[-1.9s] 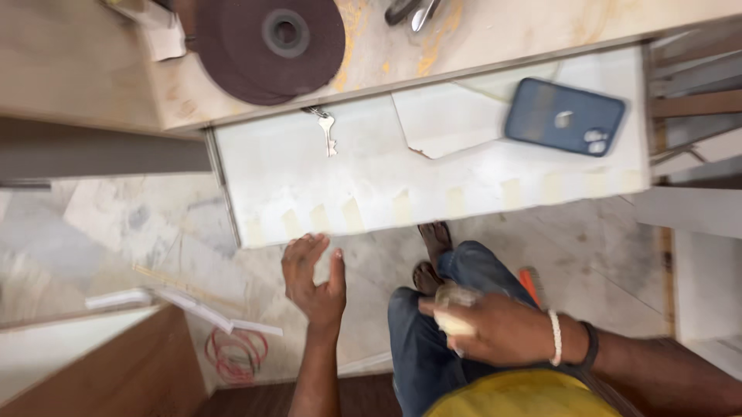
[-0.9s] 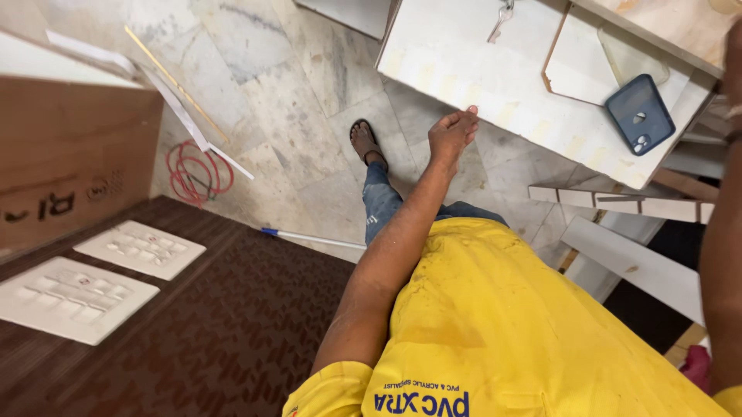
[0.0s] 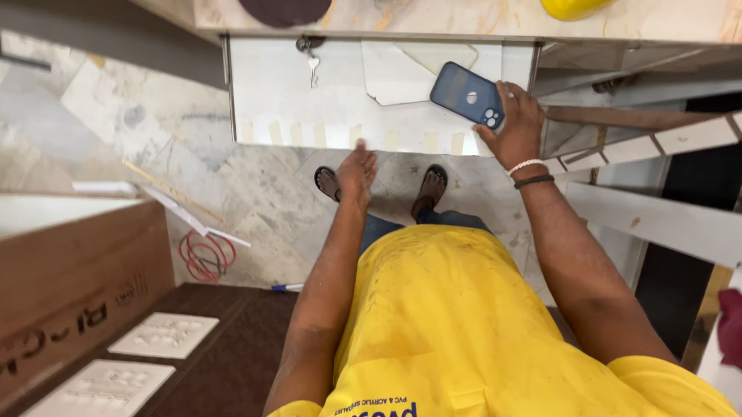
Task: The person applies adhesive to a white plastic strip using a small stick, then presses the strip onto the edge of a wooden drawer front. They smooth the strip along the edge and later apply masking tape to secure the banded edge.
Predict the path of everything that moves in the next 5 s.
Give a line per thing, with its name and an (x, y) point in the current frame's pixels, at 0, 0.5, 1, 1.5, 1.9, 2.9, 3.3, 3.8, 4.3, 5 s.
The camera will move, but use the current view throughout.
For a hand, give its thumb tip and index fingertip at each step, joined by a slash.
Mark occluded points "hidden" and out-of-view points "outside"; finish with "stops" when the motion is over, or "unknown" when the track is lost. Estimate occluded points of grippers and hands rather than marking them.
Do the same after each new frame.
masking tape roll: hidden outside outside outside outside (475, 137) (421, 96) (396, 107) (395, 120) hidden
blue smartphone: (468, 95) (453, 74) (428, 50) stops
left hand: (365, 145)/(370, 150) (396, 152)/(397, 160) (406, 146)/(408, 155) (436, 142)/(434, 153) (423, 168)/(426, 168) (422, 147)/(426, 148) (417, 130)/(420, 124) (366, 128)/(375, 124) (359, 127)/(369, 128) (378, 142)/(386, 147)
right hand: (476, 131)/(503, 84) (463, 110)/(485, 67) (467, 167)/(464, 138) (464, 130)/(466, 112) (477, 31)/(483, 13) (457, 152)/(462, 145) (401, 124)/(407, 121) (387, 144)/(395, 139) (383, 152)/(392, 147) (380, 139)/(393, 116)

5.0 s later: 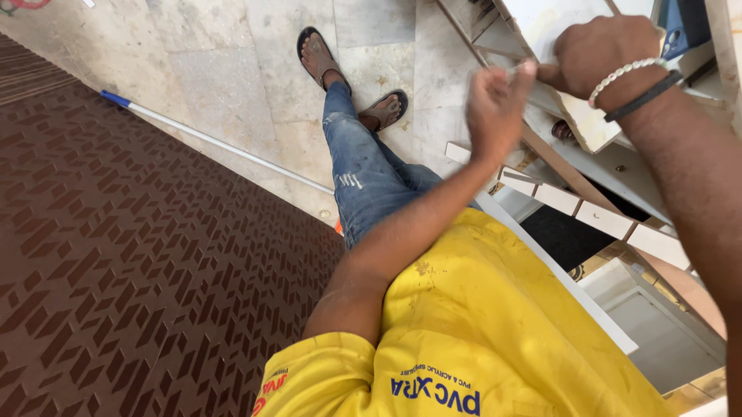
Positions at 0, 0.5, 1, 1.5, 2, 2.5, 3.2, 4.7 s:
masking tape roll: hidden hidden hidden hidden hidden (463, 148) (541, 184) outside
left hand: (530, 71)/(506, 75) (532, 63)/(541, 66) (530, 60)/(527, 64) (543, 65)/(529, 70) (528, 52)/(515, 68) (509, 46)/(502, 56) (535, 52)/(515, 61) (236, 12)/(293, 54)
right hand: (534, 71)/(576, 67) (543, 73)/(572, 69) (550, 67)/(564, 68) (544, 65)/(567, 61) (566, 56)/(554, 70) (501, 113)/(543, 62) (529, 178)/(539, 157) (549, 12)/outside

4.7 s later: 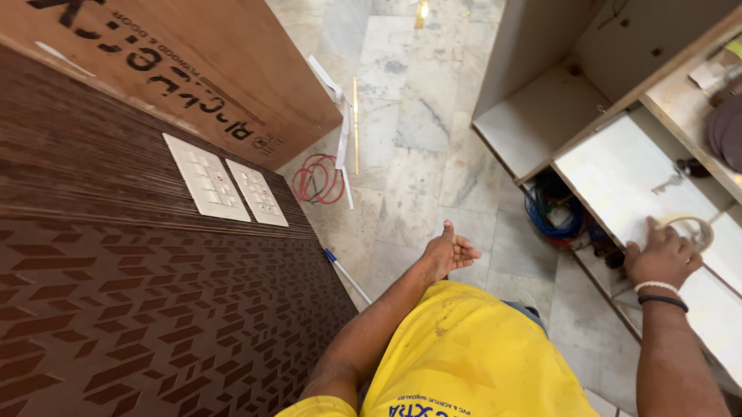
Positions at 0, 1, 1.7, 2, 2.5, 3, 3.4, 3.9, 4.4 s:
masking tape roll: (684, 235) (646, 215) (646, 215) (646, 215) (646, 215) (646, 215) (646, 215) (646, 215) hidden
left hand: (447, 220)/(466, 243) (663, 269)/(653, 234) (458, 118)/(477, 106) (418, 93)/(436, 98) (399, 130)/(405, 146) (454, 109)/(452, 122) (507, 167)/(492, 187) (583, 281)/(568, 282) (595, 393)/(587, 383)
right hand: (631, 241)/(656, 218) (675, 261)/(668, 218) (467, 131)/(470, 122) (436, 45)/(443, 20) (501, 22)/(511, 3) (540, 108)/(540, 110) (557, 232)/(549, 245) (659, 370)/(640, 352) outside/(713, 400)

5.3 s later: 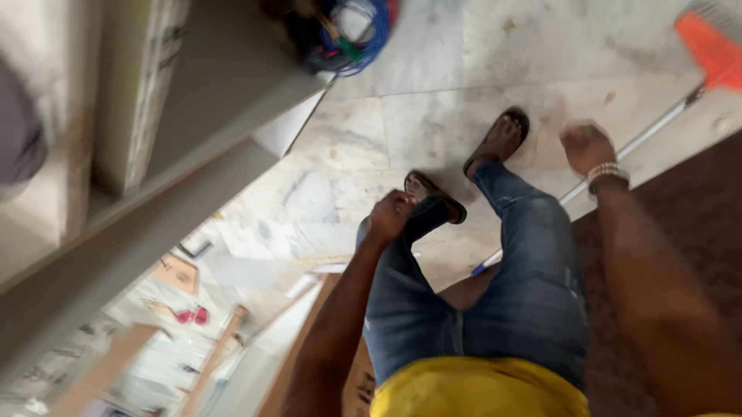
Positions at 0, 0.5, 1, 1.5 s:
blue tape measure: hidden (357, 46) (365, 83) (356, 148)
left hand: (412, 202)/(409, 199) (363, 61)/(339, 46) (377, 86)/(355, 72) (346, 153)/(348, 140)
right hand: (555, 137)/(559, 143) (582, 117)/(618, 102) (565, 170)/(593, 161) (591, 171)/(617, 167)

